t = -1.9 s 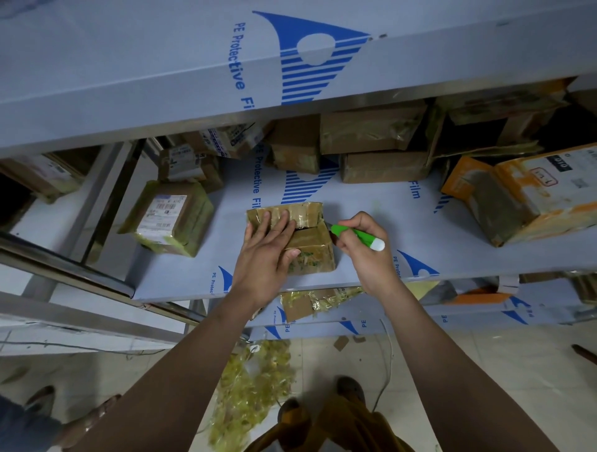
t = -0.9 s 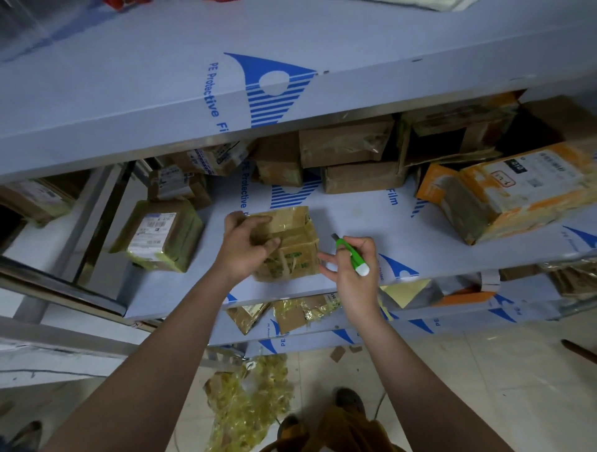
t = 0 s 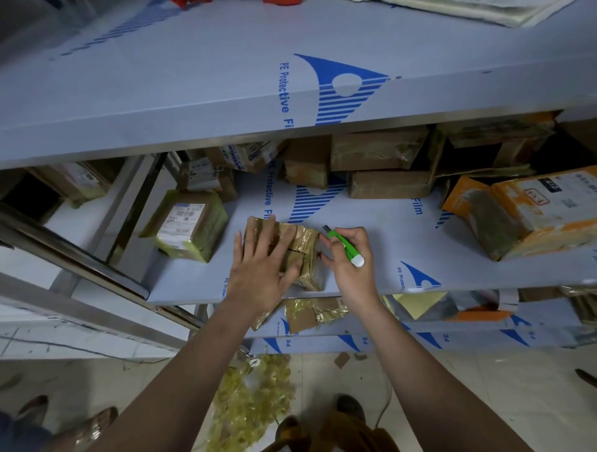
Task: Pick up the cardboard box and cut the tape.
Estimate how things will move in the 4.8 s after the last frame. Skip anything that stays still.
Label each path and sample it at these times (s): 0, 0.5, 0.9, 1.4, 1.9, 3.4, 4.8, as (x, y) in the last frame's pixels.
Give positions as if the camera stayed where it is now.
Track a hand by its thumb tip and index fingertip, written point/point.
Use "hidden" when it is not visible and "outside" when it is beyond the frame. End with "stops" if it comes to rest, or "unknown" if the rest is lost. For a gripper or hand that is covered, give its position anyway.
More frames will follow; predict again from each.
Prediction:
green utility knife: (346, 247) (338, 249) (323, 245) (324, 248) (327, 251) (326, 255) (335, 256)
left hand: (302, 261)/(290, 221) (310, 270)/(291, 224) (297, 267)/(283, 223) (297, 269)/(282, 223) (299, 269)/(282, 224) (299, 265)/(282, 221) (299, 267)/(287, 245)
right hand: (332, 241)/(333, 236) (326, 242)/(325, 239) (314, 240)/(315, 239) (318, 240)/(318, 240) (319, 246)/(320, 248) (318, 253)/(319, 253) (324, 251)/(324, 252)

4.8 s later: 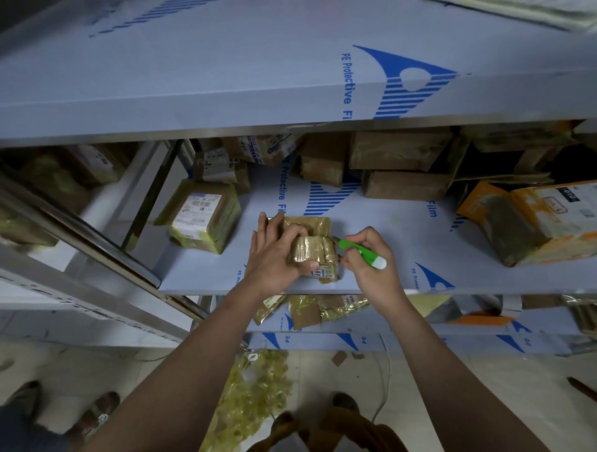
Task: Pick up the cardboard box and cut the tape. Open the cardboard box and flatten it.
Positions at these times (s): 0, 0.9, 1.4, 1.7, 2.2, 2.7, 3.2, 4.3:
small brown cardboard box with yellow label: (306, 248) (308, 247) (309, 246) (309, 245) (308, 244) (297, 237) (318, 234) (324, 251)
green utility knife: (362, 253) (375, 256) (382, 249) (407, 248) (405, 245) (422, 270) stops
left hand: (319, 263)/(308, 240) (317, 260)/(308, 236) (317, 258)/(308, 233) (318, 257)/(307, 233) (313, 257)/(309, 231) (286, 231)/(244, 218) (295, 224)/(304, 184) (302, 237)/(299, 214)
right hand: (346, 248)/(347, 248) (349, 253)/(353, 258) (352, 249)/(353, 253) (378, 245)/(383, 237) (385, 274)/(387, 244) (329, 242)/(322, 227) (325, 235)/(340, 201) (351, 269)/(346, 223)

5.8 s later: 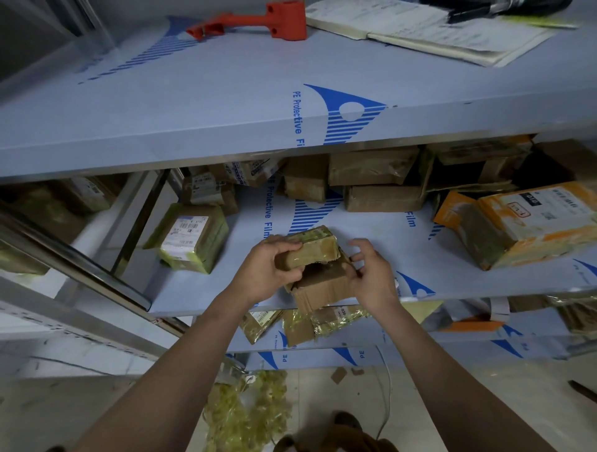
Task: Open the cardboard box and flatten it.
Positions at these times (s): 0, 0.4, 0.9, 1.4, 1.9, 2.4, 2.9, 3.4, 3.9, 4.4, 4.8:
small brown cardboard box with yellow label: (313, 265) (306, 267) (308, 264) (308, 262) (311, 263) (315, 260) (315, 259) (314, 261) (312, 256) (311, 254) (288, 276)
left hand: (302, 272)/(302, 247) (302, 280)/(302, 245) (285, 276)/(279, 249) (272, 286)/(285, 270) (292, 267)/(295, 251) (294, 250)/(294, 245) (294, 245)/(293, 246) (295, 251)/(291, 251) (292, 253)/(286, 239) (280, 260)/(283, 231) (250, 256)/(256, 260)
right hand: (346, 265)/(347, 242) (328, 267)/(317, 236) (336, 267)/(319, 243) (329, 264)/(327, 261) (336, 254)/(333, 250) (343, 259)/(350, 242) (338, 248)/(347, 231) (331, 255)/(347, 236) (347, 243)/(342, 246) (346, 242)/(341, 251) (340, 289)/(313, 279)

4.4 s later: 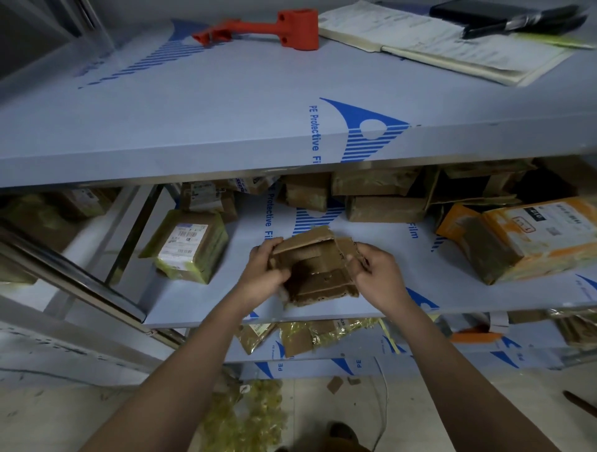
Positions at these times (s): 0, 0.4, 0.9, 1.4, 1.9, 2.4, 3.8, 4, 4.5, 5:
small brown cardboard box with yellow label: (314, 267) (290, 288) (289, 292) (286, 296) (288, 293) (292, 291) (294, 278) (308, 264) (285, 272) (283, 262)
left hand: (283, 272)/(286, 242) (252, 267)/(258, 271) (257, 286)/(258, 275) (254, 287)/(258, 273) (257, 281)/(260, 269) (261, 280)/(263, 267) (255, 283)/(249, 260) (264, 278)/(253, 246) (276, 301)/(275, 278) (262, 288)/(265, 262)
right hand: (351, 255)/(347, 265) (343, 302)/(316, 292) (332, 277)/(335, 247) (325, 308)/(315, 279) (334, 294)/(351, 277) (326, 286)/(333, 273) (330, 285)/(329, 280) (327, 279)/(326, 282) (295, 300)/(303, 269) (283, 294)/(303, 264)

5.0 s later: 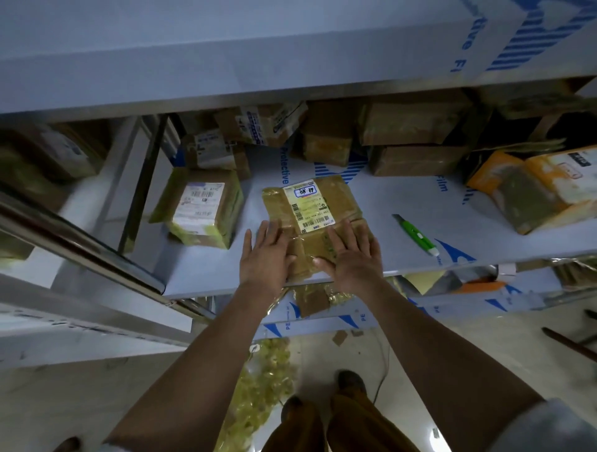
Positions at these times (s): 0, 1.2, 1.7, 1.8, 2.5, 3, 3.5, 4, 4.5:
small brown cardboard box with yellow label: (312, 222) (300, 216) stops
green utility knife: (417, 236) (417, 236) (417, 236) (417, 236) (419, 215) (395, 204) (422, 213) (420, 194) (398, 208)
yellow-taped cardboard box with white label: (201, 207) (333, 229) (325, 215) (328, 211) (325, 210) (348, 217) (374, 230) (373, 230) (368, 237)
left hand: (292, 250)/(292, 223) (321, 222)/(316, 221) (314, 201)/(295, 189) (307, 195)/(290, 178) (307, 202)/(291, 185) (333, 199)/(326, 176) (372, 217)/(348, 197) (366, 221)/(339, 209) (364, 221)/(342, 208)
right hand: (315, 256)/(331, 223) (355, 243)/(353, 191) (344, 221)/(350, 198) (341, 232)/(348, 209) (416, 223)/(421, 231) (388, 207)/(392, 214) (416, 217)/(417, 226) (404, 194)/(402, 185) (378, 206)/(379, 204)

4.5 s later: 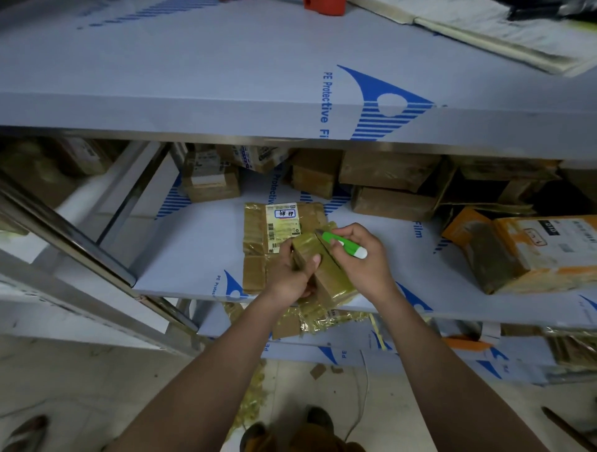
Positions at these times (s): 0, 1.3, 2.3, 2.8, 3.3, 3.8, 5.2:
green utility knife: (344, 244) (365, 276) (420, 279) (412, 267) (403, 261) (402, 264) (400, 267)
yellow-taped cardboard box with white label: (324, 267) (325, 266) (334, 264) (341, 264) stops
left hand: (319, 252)/(304, 237) (315, 250)/(303, 240) (327, 250)/(300, 242) (338, 257)/(336, 226) (338, 260)/(337, 228) stops
right hand: (332, 240)/(333, 239) (350, 279)/(351, 277) (403, 271)/(404, 269) (395, 259)/(395, 250) (388, 254)/(387, 246) (386, 255)/(386, 251) (383, 259)/(383, 253)

